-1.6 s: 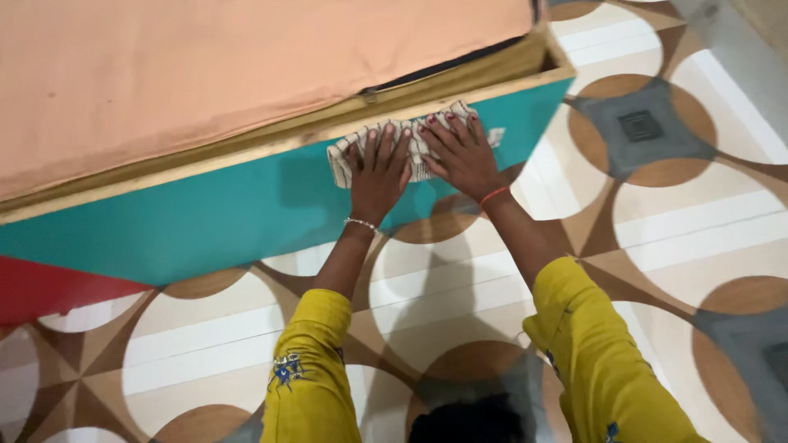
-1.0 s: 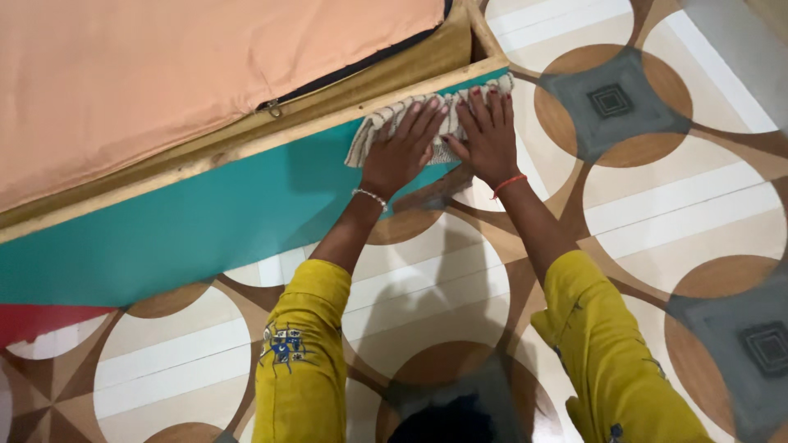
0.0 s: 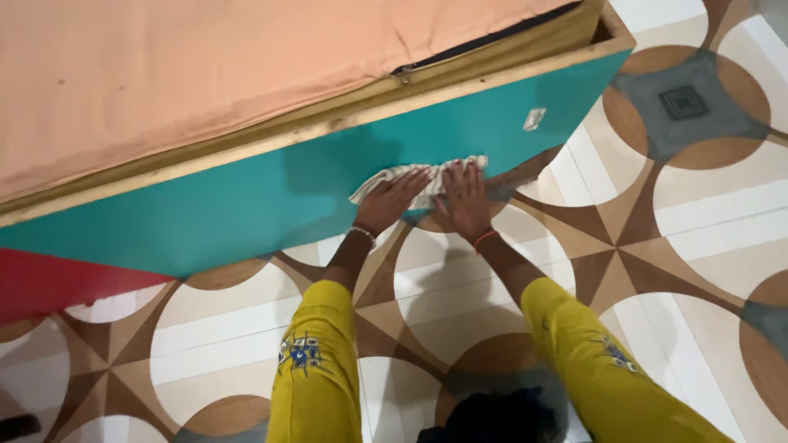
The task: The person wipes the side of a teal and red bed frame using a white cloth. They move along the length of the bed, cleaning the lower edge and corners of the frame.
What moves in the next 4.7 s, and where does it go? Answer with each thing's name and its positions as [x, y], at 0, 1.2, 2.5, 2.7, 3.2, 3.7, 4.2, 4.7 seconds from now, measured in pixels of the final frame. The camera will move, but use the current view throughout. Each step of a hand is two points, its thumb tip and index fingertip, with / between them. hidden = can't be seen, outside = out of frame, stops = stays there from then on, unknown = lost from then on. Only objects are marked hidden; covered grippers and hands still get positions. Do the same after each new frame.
white striped cloth: [422, 182] [525, 106] [440, 163] [433, 149] [482, 110] [544, 94] [521, 136] [440, 168]
left hand: [407, 191]/[428, 171] [518, 131]/[528, 92] [421, 185]/[441, 158] [420, 168]/[432, 144] [485, 122]/[484, 90] [534, 109]/[554, 81] [525, 150]/[542, 121] [419, 190]/[437, 165]
right hand: [436, 198]/[447, 170] [540, 119]/[552, 74] [449, 174]/[461, 144] [445, 159]/[444, 130] [494, 124]/[508, 84] [545, 103]/[581, 64] [523, 145]/[560, 115] [440, 184]/[462, 152]

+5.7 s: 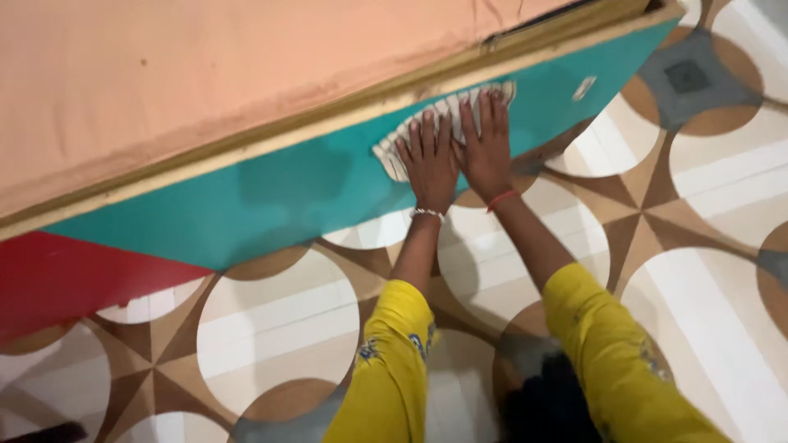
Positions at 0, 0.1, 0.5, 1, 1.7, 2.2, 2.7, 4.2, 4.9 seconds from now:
white striped cloth: [446, 128] [440, 117] [342, 146] [411, 138] [405, 189] [383, 147] [381, 135] [340, 147] [346, 185]
left hand: [449, 140]/[444, 113] [433, 139]/[435, 112] [339, 156]/[338, 135] [408, 150]/[412, 126] [393, 213]/[403, 185] [376, 169]/[377, 141] [371, 155]/[367, 128] [344, 158]/[328, 137] [345, 201]/[340, 182]
right hand: [452, 135]/[465, 100] [443, 132]/[461, 93] [353, 158]/[362, 122] [420, 147]/[440, 114] [419, 214]/[429, 179] [378, 165]/[406, 126] [375, 149]/[402, 107] [344, 162]/[344, 132] [351, 200]/[348, 175]

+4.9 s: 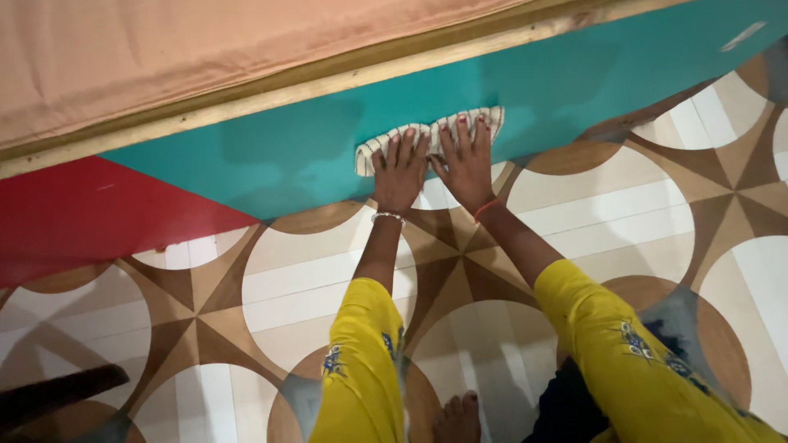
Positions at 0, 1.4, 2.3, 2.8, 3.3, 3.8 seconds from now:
white striped cloth: [431, 139] [503, 85] [322, 133] [358, 126] [492, 90] [530, 86]
left hand: [423, 158]/[425, 135] [503, 98]/[510, 63] [318, 144]/[300, 122] [360, 138]/[339, 113] [489, 109]/[485, 77] [515, 106]/[532, 75]
right hand: [432, 156]/[442, 127] [503, 93]/[521, 60] [339, 141]/[325, 115] [375, 135]/[368, 106] [494, 97]/[509, 63] [519, 100]/[557, 58]

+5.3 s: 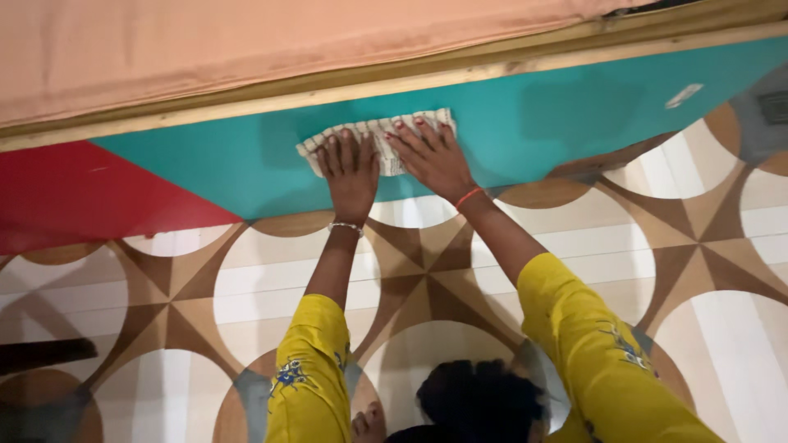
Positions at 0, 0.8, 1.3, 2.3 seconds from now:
white striped cloth: [378, 143] [445, 123] [448, 112] [276, 150]
left hand: [375, 155]/[367, 135] [441, 142]/[438, 113] [433, 127]/[440, 102] [277, 167]/[257, 146]
right hand: [404, 157]/[390, 136] [452, 134]/[460, 105] [445, 127]/[462, 92] [290, 166]/[274, 142]

